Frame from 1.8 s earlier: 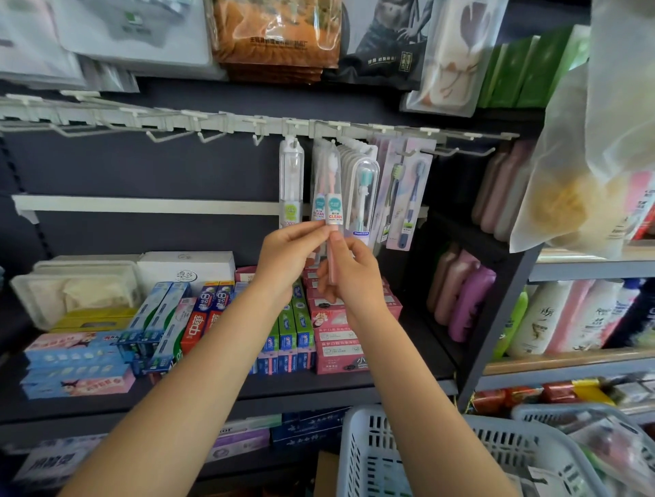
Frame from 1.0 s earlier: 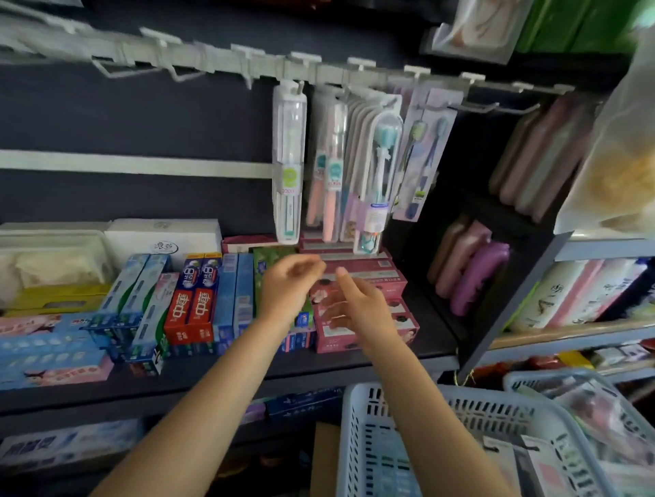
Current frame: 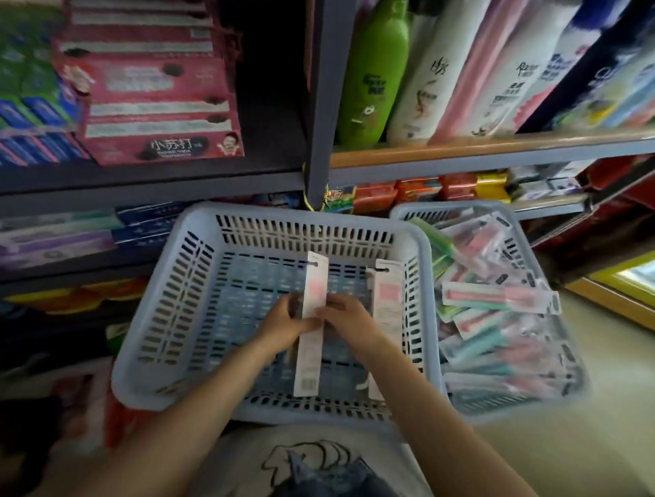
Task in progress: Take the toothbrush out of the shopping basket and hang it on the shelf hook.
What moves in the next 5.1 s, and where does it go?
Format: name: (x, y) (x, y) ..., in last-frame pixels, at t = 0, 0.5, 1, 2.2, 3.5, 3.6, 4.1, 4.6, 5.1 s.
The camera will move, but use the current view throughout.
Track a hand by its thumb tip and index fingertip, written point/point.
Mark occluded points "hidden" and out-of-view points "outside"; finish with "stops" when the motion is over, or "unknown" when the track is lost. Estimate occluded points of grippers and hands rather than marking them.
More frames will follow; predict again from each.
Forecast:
toothbrush on lilac card: (387, 323) (385, 326) (358, 334) outside outside outside outside outside outside
toothbrush on lilac card: (311, 324) (310, 314) (294, 313) outside outside outside outside outside outside
left hand: (322, 318)/(309, 298) (325, 309)/(315, 295) (310, 309)/(303, 295) outside outside outside outside outside outside
right hand: (317, 309)/(313, 305) (363, 292)/(386, 268) (347, 310)/(344, 307) outside outside outside outside outside outside

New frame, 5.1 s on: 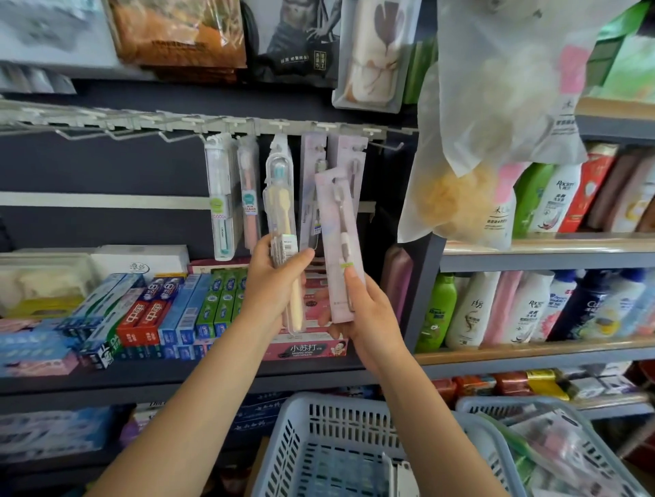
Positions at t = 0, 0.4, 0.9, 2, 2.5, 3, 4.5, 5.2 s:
toothbrush on lilac card: (341, 246) (333, 211) (320, 205) (315, 197) stops
cream toothbrush in clear tube: (288, 256) (269, 253) (270, 250) (268, 262) (257, 254) (246, 217) (239, 198) (239, 198)
cream toothbrush in clear tube: (279, 256) (259, 255) (260, 252) (253, 261) (238, 268) (199, 277) (243, 214) (247, 207)
left hand: (313, 250)/(292, 233) (288, 237)/(274, 231) (286, 236)/(274, 232) (285, 246)/(274, 242) (237, 254)/(255, 253) (183, 259)/(211, 276) (236, 222)/(237, 208) (240, 217)/(244, 215)
right hand: (346, 268)/(327, 271) (338, 236)/(323, 235) (318, 228)/(306, 240) (271, 293)/(276, 285) (275, 289)/(262, 287) (251, 240)/(246, 259) (238, 253)/(234, 254) (237, 243)/(233, 253)

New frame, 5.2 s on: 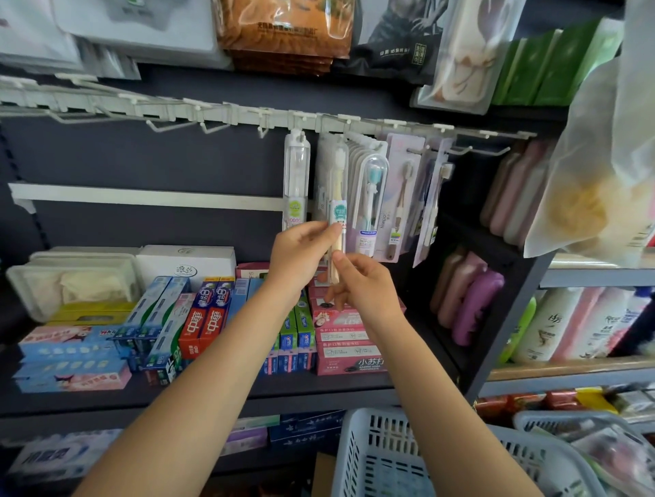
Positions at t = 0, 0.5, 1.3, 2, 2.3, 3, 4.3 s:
toothbrush in white-backed case: hidden hidden outside outside (446, 451) (392, 273) (300, 212)
orange toothbrush in white-backed case: hidden hidden outside outside (411, 440) (338, 264) (264, 240)
left hand: (337, 223)/(336, 221) (334, 280)/(330, 279) outside outside (421, 433)/(417, 423) (363, 253)/(353, 255) (266, 231)/(266, 233)
right hand: (335, 253)/(327, 263) (348, 291)/(342, 304) outside outside (432, 429)/(421, 427) (387, 253)/(383, 266) (296, 219)/(289, 246)

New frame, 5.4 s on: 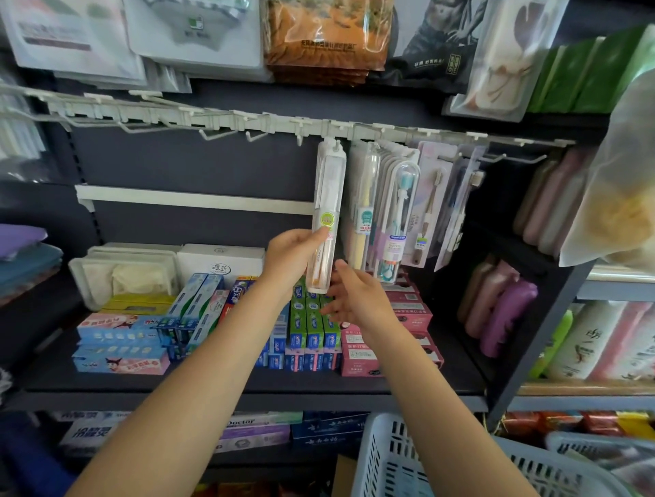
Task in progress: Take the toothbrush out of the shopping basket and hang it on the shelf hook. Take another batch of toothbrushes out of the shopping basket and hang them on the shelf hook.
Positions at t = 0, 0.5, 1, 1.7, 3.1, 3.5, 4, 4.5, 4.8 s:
orange toothbrush in white-backed case: (326, 218) (327, 214) (332, 206) stops
left hand: (327, 227)/(324, 235) (324, 249)/(321, 255) (326, 337)/(325, 339) outside outside outside outside outside outside
right hand: (337, 261)/(327, 278) (327, 262)/(319, 276) (348, 350)/(347, 361) outside outside outside outside outside outside

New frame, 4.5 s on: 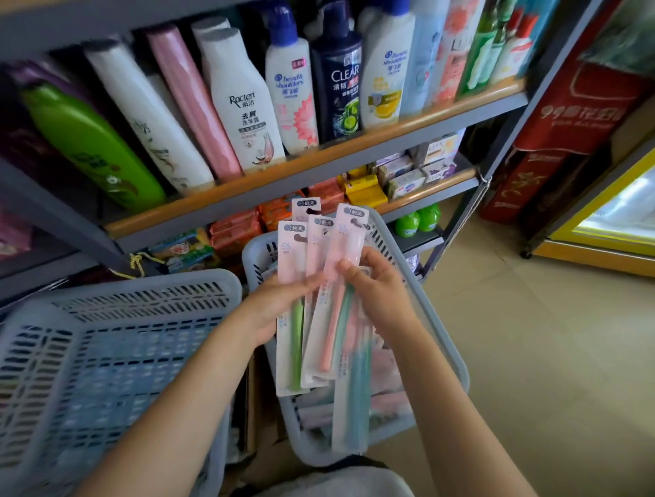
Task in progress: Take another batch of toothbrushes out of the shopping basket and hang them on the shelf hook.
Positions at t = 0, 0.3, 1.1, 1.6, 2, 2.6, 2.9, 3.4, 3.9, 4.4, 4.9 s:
teal toothbrush on pastel card: (356, 374) (276, 405) outside outside outside outside outside outside outside outside outside
pink toothbrush on pastel card: (336, 292) (234, 307) outside outside outside outside outside outside outside outside outside
bunch of pastel carded toothbrushes: (299, 302) (199, 335) outside outside outside outside outside outside outside outside outside
left hand: (325, 283)/(330, 272) (236, 323)/(242, 291) outside outside outside outside outside outside outside outside outside
right hand: (338, 262)/(339, 259) (246, 264)/(244, 268) outside outside outside outside unknown

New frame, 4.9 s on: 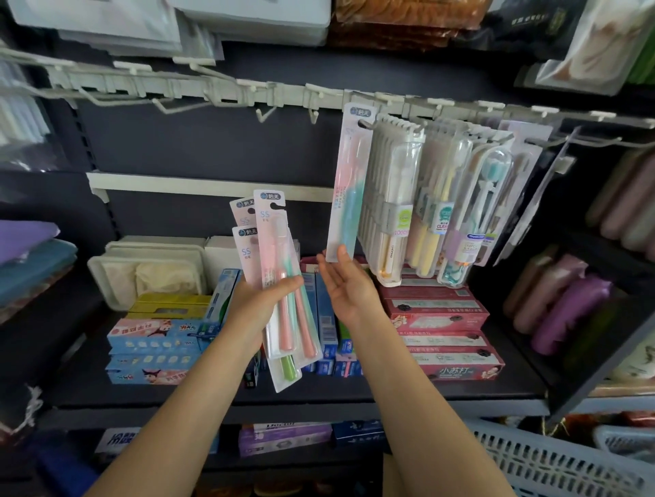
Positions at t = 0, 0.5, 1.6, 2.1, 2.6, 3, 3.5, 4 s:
teal toothbrush on pastel card: (351, 182) (348, 166) stops
pink toothbrush on pastel card: (278, 274) (273, 263) (316, 245) (309, 227) (306, 212) (304, 189) (304, 169) (302, 160)
bunch of pastel carded toothbrushes: (272, 297) (270, 290) (250, 297) (246, 288) (251, 283) (243, 279) (249, 272) (242, 266)
left hand: (302, 278)/(286, 264) (299, 272)/(289, 259) (281, 280)/(263, 267) (281, 269)/(265, 260) (284, 265)/(266, 252) (276, 255)/(261, 250) (275, 253)/(261, 252) (264, 241)/(259, 243)
right hand: (336, 249)/(331, 246) (314, 270)/(303, 283) (327, 267)/(324, 264) (316, 239)/(316, 240) (315, 218)/(315, 230) (306, 217)/(298, 250) (304, 197)/(306, 227) (250, 286)/(269, 271)

